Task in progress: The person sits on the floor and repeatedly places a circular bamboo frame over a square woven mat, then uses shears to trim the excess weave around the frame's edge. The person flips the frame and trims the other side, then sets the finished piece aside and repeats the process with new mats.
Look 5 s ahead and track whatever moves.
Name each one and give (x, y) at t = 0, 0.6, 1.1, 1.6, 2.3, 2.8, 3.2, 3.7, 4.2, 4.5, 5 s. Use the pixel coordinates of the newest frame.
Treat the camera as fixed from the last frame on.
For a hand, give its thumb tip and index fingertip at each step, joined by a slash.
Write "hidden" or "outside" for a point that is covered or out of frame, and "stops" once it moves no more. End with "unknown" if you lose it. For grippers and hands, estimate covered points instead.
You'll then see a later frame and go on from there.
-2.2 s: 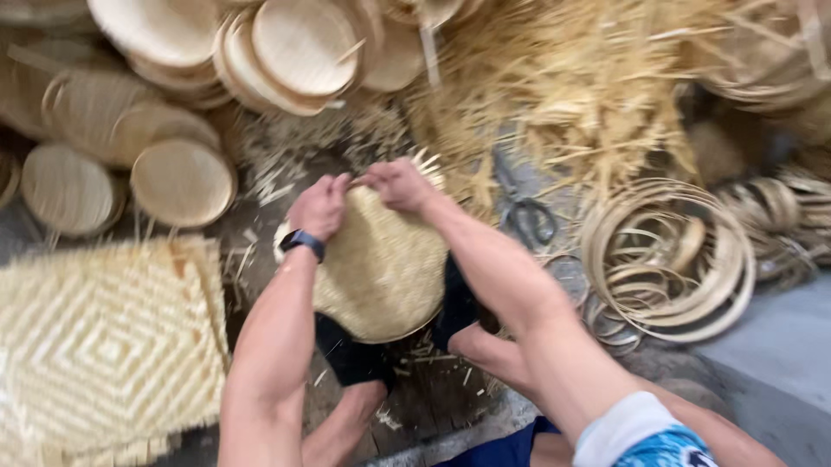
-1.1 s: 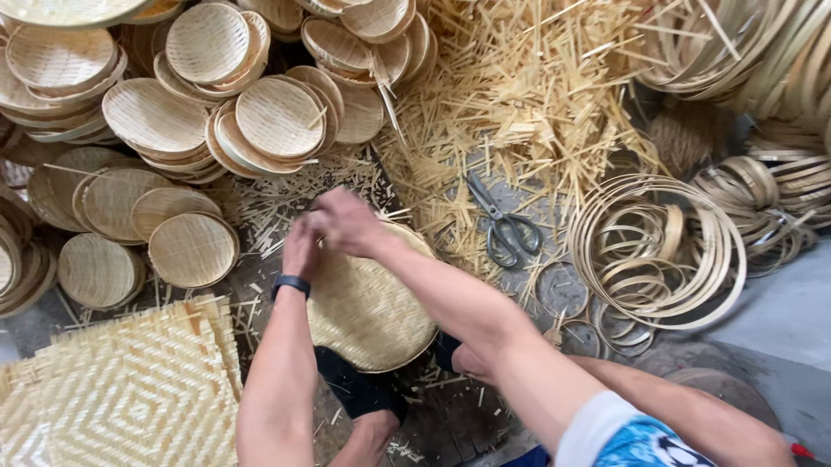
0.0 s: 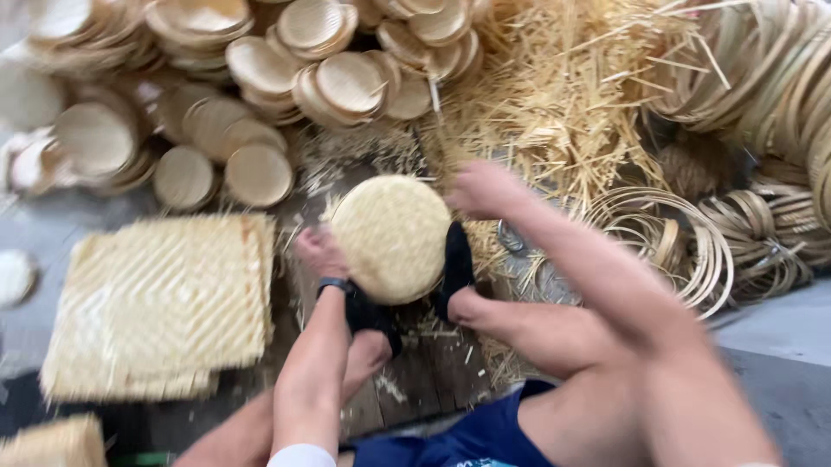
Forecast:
round woven bamboo tray: (391, 239) (392, 257) (407, 235) (408, 241) (413, 240) (407, 232) (403, 233) (404, 235) stops
metal shears: (512, 236) (512, 236) (512, 236) (512, 236) (516, 212) (515, 232) (482, 251) (475, 233) (480, 233) (454, 223) (462, 233)
left hand: (325, 226)/(310, 229) (316, 259)/(330, 263) (325, 248)/(348, 246) (402, 262)/(365, 254) (442, 231)/(394, 218) (447, 249)/(419, 212) (444, 252)/(417, 213) (441, 262)/(424, 216) (430, 278)/(436, 232) (428, 283)/(440, 237) (447, 254)/(409, 227)
right hand: (447, 200)/(455, 190) (445, 230)/(446, 232) (486, 198)/(465, 203) (421, 238)/(411, 205) (505, 228)/(521, 214) (519, 256)/(520, 246) (482, 252)/(496, 239) (482, 230)/(494, 222) (483, 227)/(499, 222) (480, 220)/(485, 203) (474, 233)/(490, 216)

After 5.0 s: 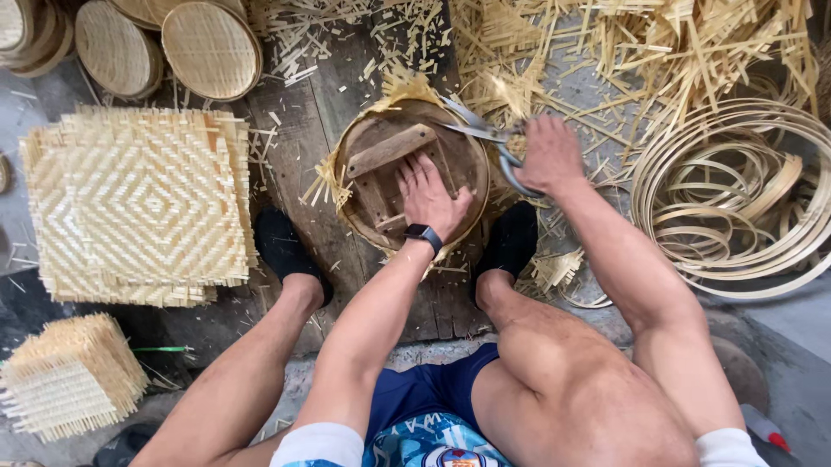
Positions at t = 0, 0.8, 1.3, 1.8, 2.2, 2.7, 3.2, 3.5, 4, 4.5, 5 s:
round woven bamboo tray: (412, 176) (398, 182) (400, 188) (402, 187) (398, 189) (397, 185) (395, 189) (396, 187) stops
round wooden mold: (412, 176) (398, 182) (400, 188) (401, 187) (398, 189) (397, 185) (395, 189) (395, 186) stops
metal shears: (496, 136) (494, 141) (492, 141) (486, 134) (489, 138) (491, 137) (479, 137) (479, 135) (467, 131) (513, 148) (515, 155)
left hand: (465, 192)/(418, 152) (441, 231)/(422, 171) (426, 246)/(425, 185) (436, 202)/(390, 160) (451, 199)/(397, 154) (444, 223)/(422, 161) (421, 239)/(437, 186) (425, 238)/(430, 184) (456, 209)/(412, 169) (445, 234)/(423, 180) (423, 250)/(426, 189)
right hand: (507, 159)/(534, 134) (518, 148)/(528, 147) (513, 153)/(523, 140) (510, 150)/(525, 135) (515, 146)/(519, 135) (514, 145)/(522, 136) (502, 147)/(523, 136) (490, 153)/(502, 139) (499, 142)/(514, 134) (505, 139)/(520, 133) (508, 139)/(518, 132)

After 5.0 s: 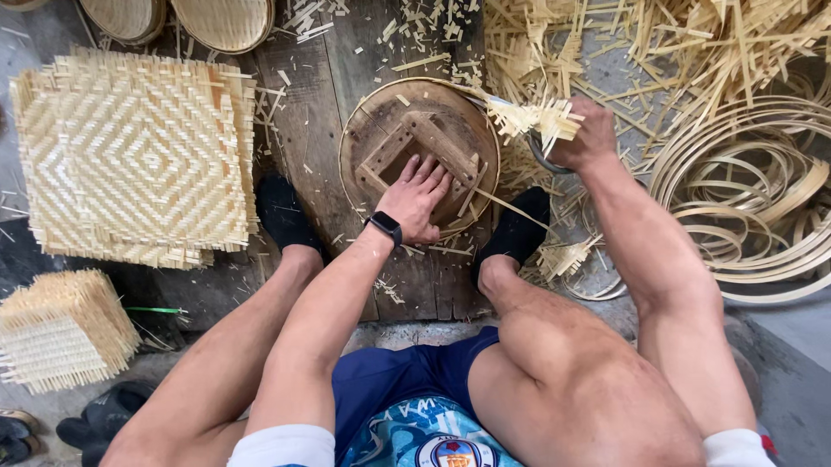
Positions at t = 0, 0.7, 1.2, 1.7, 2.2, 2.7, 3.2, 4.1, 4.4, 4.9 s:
round woven bamboo tray: (419, 158) (416, 157) (423, 163) (418, 158) (416, 163) (427, 132) (420, 126) (474, 121) outside hidden
round wooden mold: (419, 158) (422, 158) (422, 158) (422, 158) (414, 165) (425, 136) (421, 130) (519, 171) (499, 228) (479, 188)
metal shears: (543, 143) (626, 83) (629, 103) stops
left hand: (436, 232)/(447, 169) (435, 190)/(433, 177) (464, 88)/(455, 86) (370, 93)/(360, 102) (343, 147)/(335, 154) (370, 192)/(371, 195) (407, 209)/(401, 210) (424, 193)/(404, 133) outside (348, 132)/(322, 104)
right hand: (538, 125)/(549, 119) (599, 116)/(608, 110) (489, 160)/(497, 159) (517, 195)/(520, 187) (482, 186)/(490, 168) (501, 163)/(506, 145) (494, 167)/(500, 166) (517, 170)/(504, 134) (552, 215)/(524, 194) (549, 166)/(508, 148)

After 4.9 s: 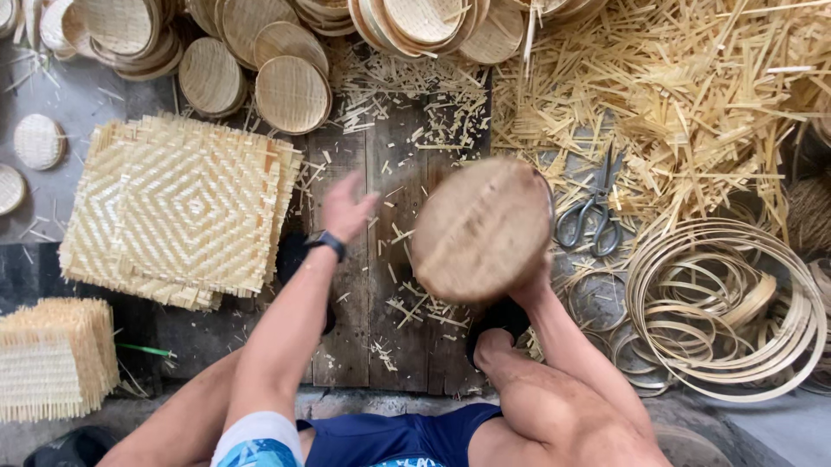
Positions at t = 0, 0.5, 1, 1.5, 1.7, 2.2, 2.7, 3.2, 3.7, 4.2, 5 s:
round wooden mold: (482, 230) (444, 223) (401, 193) (401, 193) (401, 193) (401, 193) (401, 193) hidden hidden hidden hidden
square woven bamboo mat: (197, 205) (203, 214) (160, 182) (438, 195) (439, 198) (440, 202) (472, 198) (430, 196) stops
bamboo hoop: hidden hidden hidden hidden hidden hidden hidden hidden (773, 336) (804, 371) (447, 212)
left hand: (373, 192)/(357, 168) (280, 244)/(237, 227) (209, 197)/(199, 176) (426, 287)/(419, 251) (367, 214)/(345, 205) (368, 213)/(356, 210) (412, 245)/(408, 252) (366, 218)/(358, 214) (336, 208)/(303, 193) (439, 258)/(427, 213) (313, 202)/(336, 207)
right hand: (537, 236)/(504, 221) (506, 248)/(487, 240) (494, 263)/(486, 278) (500, 225)/(503, 218) (499, 226)/(502, 221) (438, 252)/(442, 211) (438, 253)/(437, 211) (507, 237)/(523, 206) (688, 365)/(689, 362) outside (595, 199)/(584, 192)

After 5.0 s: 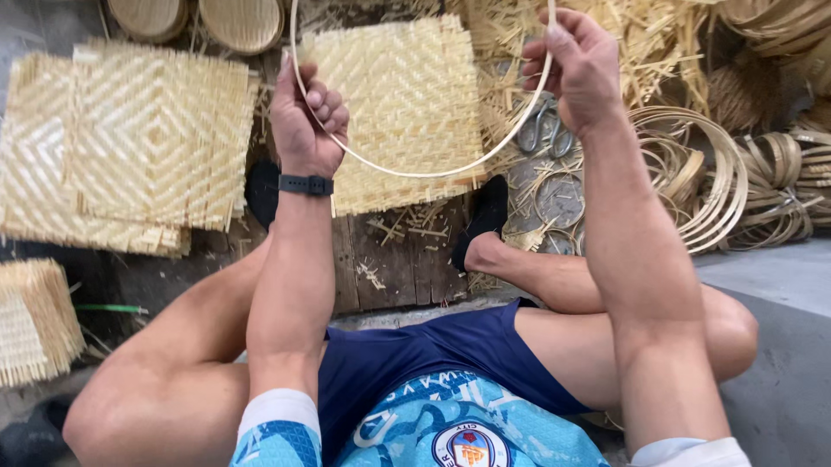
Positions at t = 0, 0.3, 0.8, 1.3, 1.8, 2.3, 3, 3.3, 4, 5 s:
square woven bamboo mat: (392, 114) (392, 114) (392, 114) (392, 114) (392, 114) (392, 114) (421, 91) (416, 85) (405, 99) (397, 97)
bamboo hoop: (422, 58) (383, 77) (375, 90) (380, 100) (397, 105) (402, 100) (442, 65) (428, 72) (418, 75) (400, 93)
left hand: (280, 61)/(306, 68) (294, 91)/(289, 86) (303, 114)/(295, 108) (306, 134)/(299, 129) (322, 128)/(316, 123) (324, 105)/(312, 94) (409, 18)/(404, 12) (403, 21)/(405, 14) (400, 19)/(394, 33) (333, 60)/(325, 85)
right hand: (553, 24)/(542, 24) (472, 71)/(472, 58) (449, 91)/(450, 75) (452, 99)/(454, 94) (464, 101)/(466, 96) (460, 98)/(468, 88) (381, 155)/(385, 119) (392, 118)/(392, 97) (455, 2)/(452, 24) (406, 109)/(409, 97)

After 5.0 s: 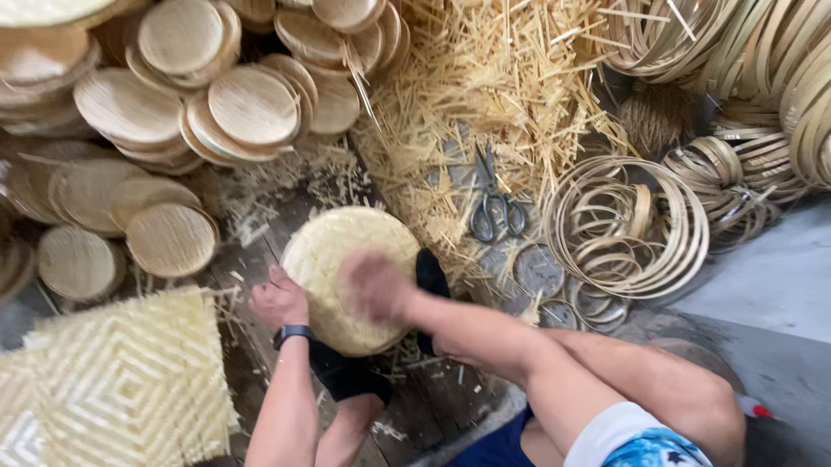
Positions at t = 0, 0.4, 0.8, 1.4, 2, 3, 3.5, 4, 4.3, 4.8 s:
metal shears: (493, 201) (493, 201) (493, 201) (493, 201) (493, 201) (469, 189) (483, 214) (480, 163) (475, 251) (429, 245)
square woven bamboo mat: (348, 279) (358, 285) (352, 315) (345, 279) (351, 281) (353, 284) (340, 271) (340, 274) (337, 278) (339, 282)
bamboo hoop: (349, 282) (358, 288) (353, 318) (345, 280) (354, 282) (356, 285) (341, 273) (341, 276) (338, 280) (340, 284)
left hand: (275, 266)/(278, 283) (278, 280)/(283, 291) (280, 337)/(259, 333) (255, 303)/(275, 290) (265, 304)/(275, 295) (377, 259)/(319, 265) (390, 274)/(354, 242) (391, 279)/(353, 246) (387, 277)/(349, 247) (389, 280)/(347, 252)
right hand: (362, 292)/(360, 277) (359, 369)/(338, 343) (394, 309)/(394, 294) (404, 227)/(403, 238) (417, 235)/(407, 233) (453, 215)/(465, 201) (500, 244)/(496, 237) (470, 182)/(476, 181) (466, 267)/(480, 252) (436, 250)/(446, 240)

